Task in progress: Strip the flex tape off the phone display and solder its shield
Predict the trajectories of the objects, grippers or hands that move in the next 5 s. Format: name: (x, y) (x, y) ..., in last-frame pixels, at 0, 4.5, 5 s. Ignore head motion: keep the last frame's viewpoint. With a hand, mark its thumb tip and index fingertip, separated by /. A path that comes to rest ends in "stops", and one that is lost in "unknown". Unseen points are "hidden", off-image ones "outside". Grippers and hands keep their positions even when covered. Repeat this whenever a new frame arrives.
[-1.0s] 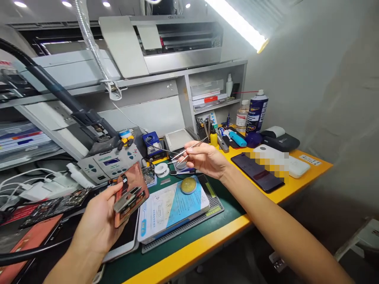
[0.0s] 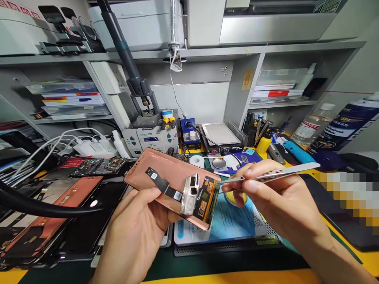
metal tweezers: (269, 174) (278, 199) (264, 177)
right hand: (245, 184)/(249, 180) (241, 199)/(237, 201) (245, 182)/(247, 177)

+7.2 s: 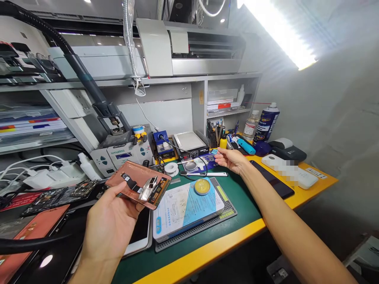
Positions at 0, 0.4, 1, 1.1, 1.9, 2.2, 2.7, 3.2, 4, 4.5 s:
copper-backed phone display: (139, 184) (133, 185) (124, 183) (117, 185) (107, 190) (92, 186) (94, 189) (92, 189) (95, 189) (97, 189)
round yellow flux tin: (202, 187) (202, 187) (202, 187) (202, 187) (199, 188) (192, 174) (170, 180) (166, 185) stops
left hand: (131, 186)/(133, 172) (132, 186)/(130, 173) (125, 180)/(118, 182) (119, 182)/(112, 180) (112, 188)/(103, 189) (98, 187)/(85, 187) (95, 189)/(90, 188) (94, 190)/(82, 193) (98, 189)/(86, 189) (99, 190)/(88, 191)
right hand: (216, 147)/(215, 150) (215, 150)/(215, 152) (207, 149)/(210, 151) (187, 152)/(191, 157) (202, 197)/(197, 174) (189, 182)/(189, 171) (171, 183)/(173, 175) (174, 182)/(175, 176) (178, 186)/(181, 182) (179, 186)/(182, 182)

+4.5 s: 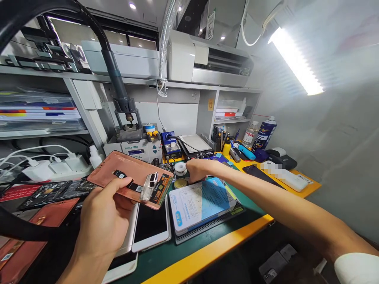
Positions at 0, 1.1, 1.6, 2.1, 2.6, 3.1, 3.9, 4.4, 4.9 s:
copper-backed phone display: (131, 179) hidden (134, 178) (131, 179) (132, 181) (128, 178) (124, 177) (136, 181) (158, 185)
black soldering iron: (174, 138) (174, 138) (174, 138) (174, 138) (174, 138) (174, 138) (177, 140) (187, 128) (219, 139)
right hand: (189, 185)/(190, 181) (198, 163)/(201, 161) (218, 157)/(220, 156) (208, 158)/(210, 157) (210, 151)/(211, 148) (175, 181)/(180, 176) (168, 146)/(171, 142) (186, 126)/(187, 125) (219, 134)/(218, 139)

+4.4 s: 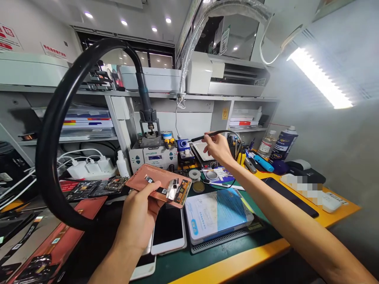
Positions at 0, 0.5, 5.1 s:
copper-backed phone display: (159, 185) (176, 191) hidden
black soldering iron: (203, 137) (235, 149) (220, 172)
left hand: (162, 182)/(159, 178) (177, 188)/(175, 181) unknown
right hand: (202, 135)/(203, 134) (235, 144)/(235, 149) (223, 170)/(218, 172)

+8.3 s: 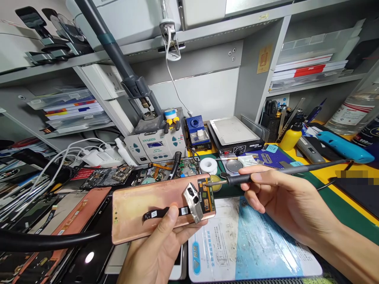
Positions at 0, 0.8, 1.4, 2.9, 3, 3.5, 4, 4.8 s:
left hand: (176, 201)/(196, 201) (176, 200)/(196, 201) (177, 200)/(192, 195) (180, 200)/(195, 199) (182, 202)/(195, 200) (184, 206)/(194, 203) (178, 201)/(189, 188) (177, 201)/(194, 200)

